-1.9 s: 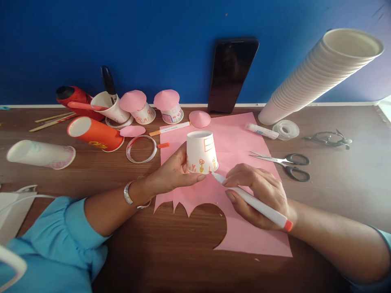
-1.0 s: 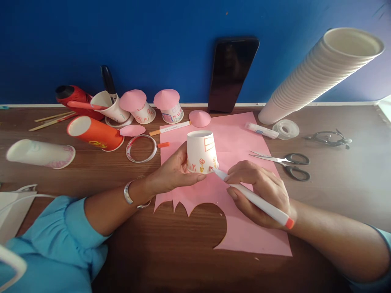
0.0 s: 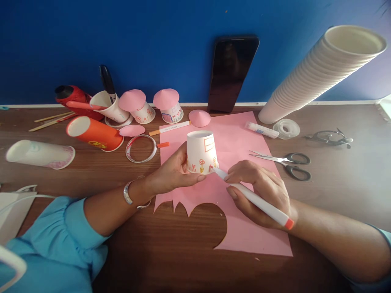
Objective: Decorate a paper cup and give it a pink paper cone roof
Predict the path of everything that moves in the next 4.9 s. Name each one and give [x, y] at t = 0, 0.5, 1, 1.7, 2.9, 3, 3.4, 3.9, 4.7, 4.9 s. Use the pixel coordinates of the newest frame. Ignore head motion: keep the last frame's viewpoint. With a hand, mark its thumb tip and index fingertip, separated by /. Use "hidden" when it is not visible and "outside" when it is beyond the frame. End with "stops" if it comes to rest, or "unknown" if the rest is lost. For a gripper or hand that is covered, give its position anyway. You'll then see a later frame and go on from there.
white marker with red tip and end: [255, 199] [256, 201] [253, 199] [253, 201] [255, 200] [255, 200] [257, 206] [249, 204] [262, 182] [249, 168]
right hand: [231, 186]/[229, 187] [233, 187]/[229, 188] [230, 186]/[226, 187] [232, 188]/[229, 190] [233, 186]/[230, 189] [233, 186]/[230, 190] [233, 190]/[229, 195] [227, 190]/[224, 192] [239, 180]/[233, 178] [226, 167]/[228, 164]

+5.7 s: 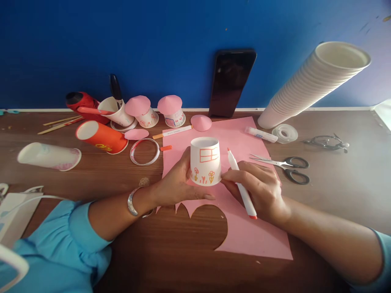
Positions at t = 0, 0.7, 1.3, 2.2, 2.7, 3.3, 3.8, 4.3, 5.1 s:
white paper cup with window and flower drawings: [205, 161] [204, 158] [202, 155] [203, 154] [202, 153] [201, 153] [200, 151] [200, 151] [201, 155]
white marker with red tip and end: [241, 184] [247, 185] [261, 205] [255, 201] [255, 200] [255, 199] [257, 202] [254, 197] [238, 161]
left hand: [216, 199]/[211, 154] [215, 184]/[206, 153] [212, 180]/[207, 151] [212, 179]/[208, 151] [211, 178]/[208, 152] [210, 177]/[207, 152] [209, 173]/[208, 150] [208, 175]/[207, 150] [208, 179]/[210, 153]
right hand: [229, 175]/[223, 179] [229, 182]/[223, 178] [233, 193]/[232, 187] [233, 190]/[227, 185] [233, 188]/[228, 184] [233, 187]/[226, 183] [234, 188]/[231, 186] [232, 185]/[230, 183] [237, 168]/[227, 143]

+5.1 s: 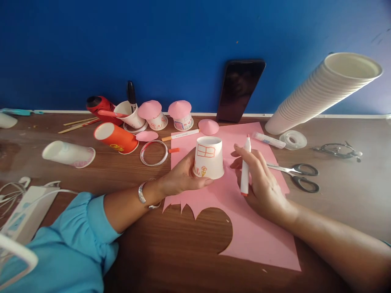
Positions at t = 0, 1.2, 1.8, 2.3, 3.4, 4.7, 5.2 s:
white paper cup with window and flower drawings: [209, 158] [210, 154] [204, 145] [208, 150] [210, 155] [211, 157] [212, 157]
white marker with red tip and end: [246, 165] [241, 159] [240, 155] [244, 161] [264, 205] [262, 207] [262, 202]
left hand: [215, 181]/[218, 156] [219, 175]/[204, 144] [193, 159]/[211, 147] [209, 171]/[210, 148] [217, 179]/[215, 151] [222, 182]/[217, 153] [221, 181]/[217, 151]
right hand: [244, 172]/[235, 147] [242, 172]/[233, 142] [237, 174]/[233, 143] [241, 172]/[234, 153] [239, 190]/[239, 189] [237, 192]/[234, 189] [237, 188]/[235, 186]

